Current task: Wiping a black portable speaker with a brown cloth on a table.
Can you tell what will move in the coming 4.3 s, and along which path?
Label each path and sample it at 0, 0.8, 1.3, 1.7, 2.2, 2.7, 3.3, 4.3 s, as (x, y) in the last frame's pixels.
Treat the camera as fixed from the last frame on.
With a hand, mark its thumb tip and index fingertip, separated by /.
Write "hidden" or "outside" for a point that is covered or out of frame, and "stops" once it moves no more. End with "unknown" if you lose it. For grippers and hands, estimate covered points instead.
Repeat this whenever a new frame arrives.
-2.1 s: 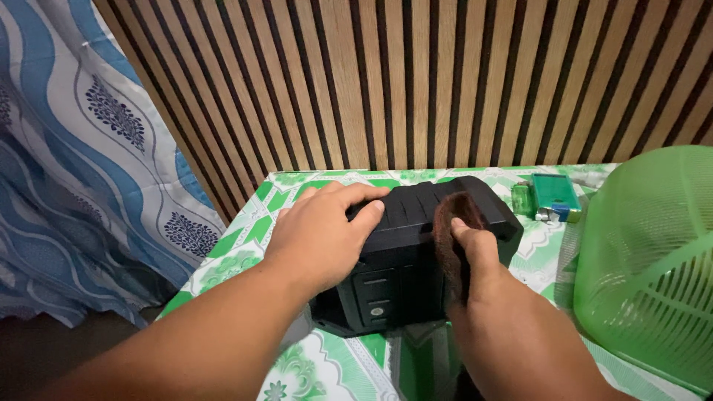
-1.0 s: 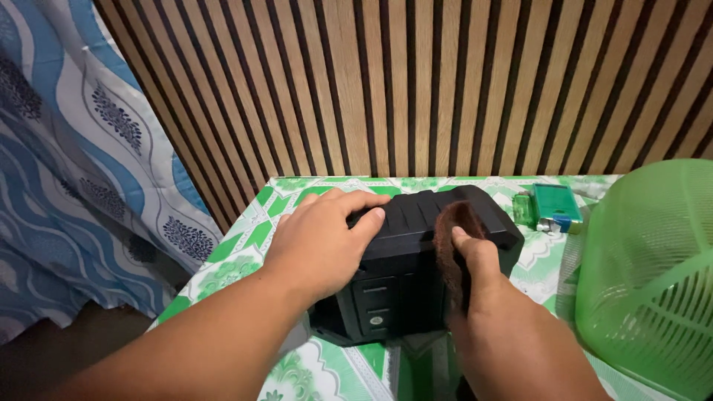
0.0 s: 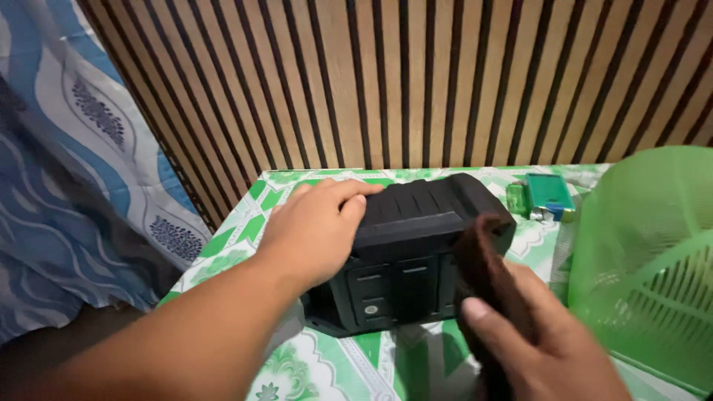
black portable speaker: (399, 256) (405, 259) (408, 268) (409, 271) (409, 273) (410, 270) (399, 266) (409, 274)
brown cloth: (486, 278) (560, 289) (517, 226) (474, 212) (453, 222) (459, 200) (456, 267) (401, 306)
left hand: (358, 199)/(376, 187) (361, 202)/(378, 194) (363, 205)/(387, 202) (364, 208)/(388, 203) (367, 204)/(389, 202) (370, 202)/(389, 201) (435, 155)/(448, 170) (373, 205)/(374, 191)
right hand: (472, 308)/(475, 267) (575, 250)/(573, 230) (508, 249)/(531, 220) (487, 248)/(469, 216) (474, 266)/(466, 225) (467, 220)/(452, 197) (492, 192)/(472, 170) (442, 212)/(437, 198)

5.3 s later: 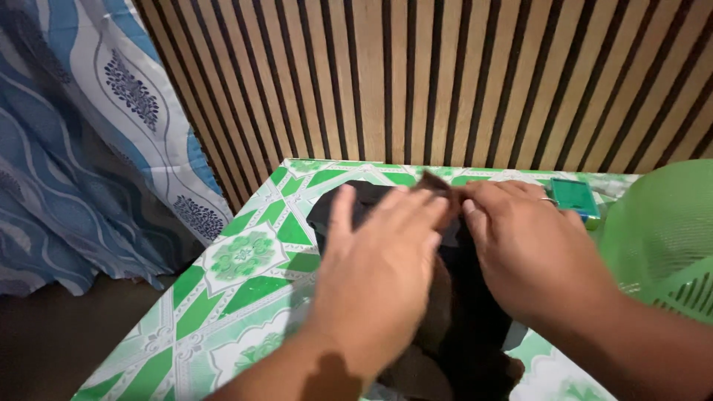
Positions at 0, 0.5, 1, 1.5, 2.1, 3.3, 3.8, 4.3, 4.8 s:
brown cloth: (437, 301) (402, 300) (400, 293) (395, 298) (395, 295) (393, 299) (398, 303) (444, 306) (434, 306)
left hand: (430, 238)/(437, 201) (356, 201)/(362, 190) (374, 194)/(371, 188) (373, 203)/(365, 196) (347, 183)/(337, 196) (369, 207)/(367, 199) (364, 203)/(362, 196) (437, 233)/(437, 198) (422, 218)/(421, 204)

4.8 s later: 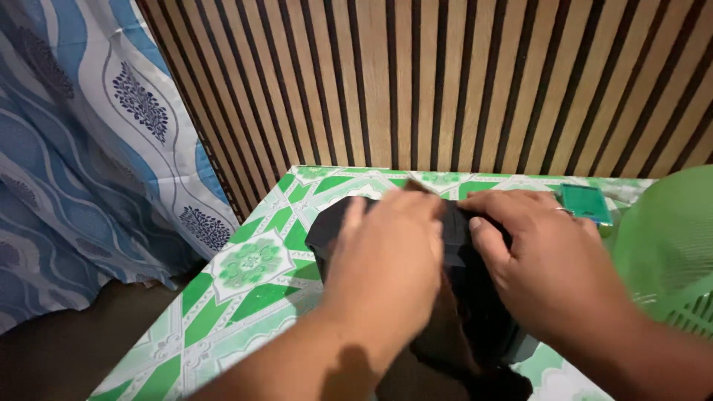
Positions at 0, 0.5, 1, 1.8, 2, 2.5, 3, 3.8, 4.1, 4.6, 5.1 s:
brown cloth: (443, 317) (421, 323) (452, 304) (451, 294) (451, 293) (451, 294) (452, 294) (452, 297) (451, 296) (425, 297) (445, 311)
left hand: (430, 229)/(429, 215) (393, 223)/(397, 205) (467, 260)/(459, 223) (465, 260)/(461, 214) (466, 261)/(462, 213) (465, 259)/(461, 215) (467, 261)/(462, 215) (467, 261)/(463, 218) (467, 261)/(463, 215) (394, 170)/(407, 159) (465, 223)/(442, 197)

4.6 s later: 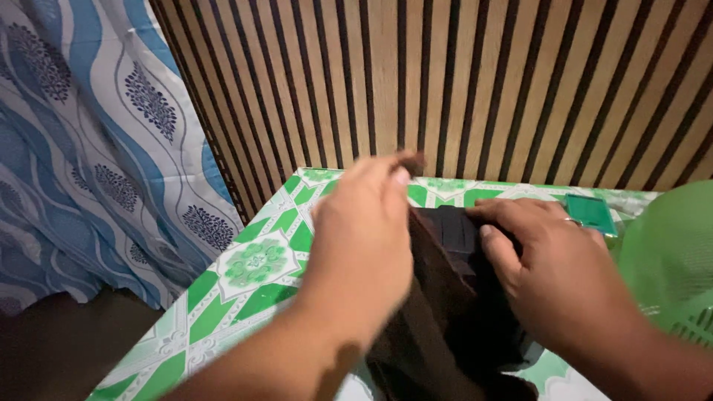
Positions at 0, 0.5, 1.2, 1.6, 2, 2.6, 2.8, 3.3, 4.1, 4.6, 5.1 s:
brown cloth: (429, 301) (447, 315) (395, 330) (386, 320) (397, 325) (393, 319) (393, 320) (393, 322) (399, 323) (404, 328) (411, 328)
left hand: (400, 175)/(413, 164) (469, 229)/(446, 202) (378, 230)/(381, 203) (312, 199)/(333, 201) (386, 233)/(382, 212) (379, 243)/(377, 211) (384, 242)/(378, 211) (387, 249)/(378, 207) (373, 242)/(383, 218) (387, 246)/(402, 223) (397, 247)/(422, 175)

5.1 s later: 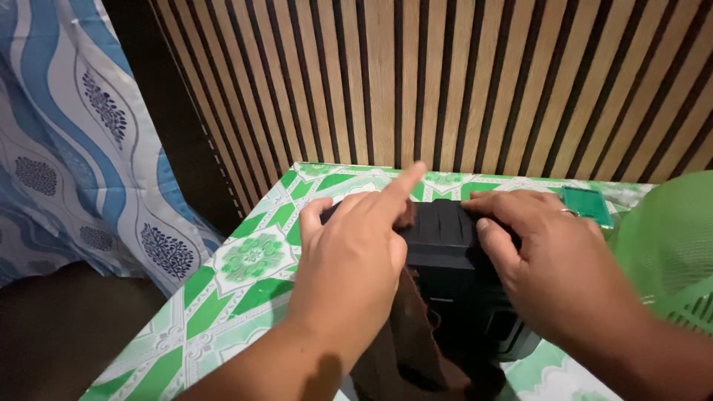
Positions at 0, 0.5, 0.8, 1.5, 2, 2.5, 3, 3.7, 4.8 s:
brown cloth: (407, 321) (412, 318) (411, 320) (429, 319) (427, 320) (432, 302) (423, 294) (461, 233) (425, 231)
left hand: (392, 239)/(418, 166) (404, 223)/(440, 156) (403, 237)/(442, 182) (431, 229)/(462, 177) (434, 207)/(466, 176) (396, 194)/(393, 199) (388, 202)/(384, 215) (394, 218)/(394, 220) (380, 217)/(383, 220)
right hand: (477, 223)/(472, 203) (477, 226)/(470, 203) (476, 227)/(469, 204) (477, 227)/(468, 203) (476, 228)/(473, 208) (496, 232)/(477, 201) (433, 334)/(423, 320) (502, 215)/(528, 201) (414, 236)/(425, 189)

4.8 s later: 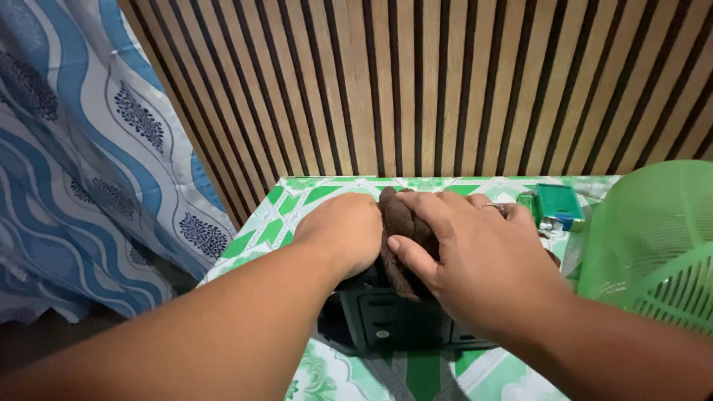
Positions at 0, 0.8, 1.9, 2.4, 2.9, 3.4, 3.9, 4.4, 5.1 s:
black portable speaker: (414, 284) (413, 285) (406, 291) (408, 289) (410, 289) (406, 289) (399, 276) (403, 250) (423, 254)
brown cloth: (408, 239) (408, 238) (406, 244) (407, 249) (413, 247) (445, 241) (455, 228) (534, 240) (444, 223)
left hand: (365, 228)/(369, 231) (365, 228)/(369, 230) (369, 231)/(370, 235) (369, 233)/(369, 238) (370, 228)/(371, 232) (379, 217)/(375, 214) (341, 270)/(334, 262) (425, 164)/(398, 169) (467, 131)/(449, 156)
right hand: (396, 246)/(405, 199) (397, 245)/(408, 200) (393, 251)/(405, 205) (405, 259)/(419, 214) (413, 260)/(417, 208) (441, 234)/(438, 215) (452, 228)/(449, 196) (528, 227)/(534, 173) (478, 244)/(429, 191)

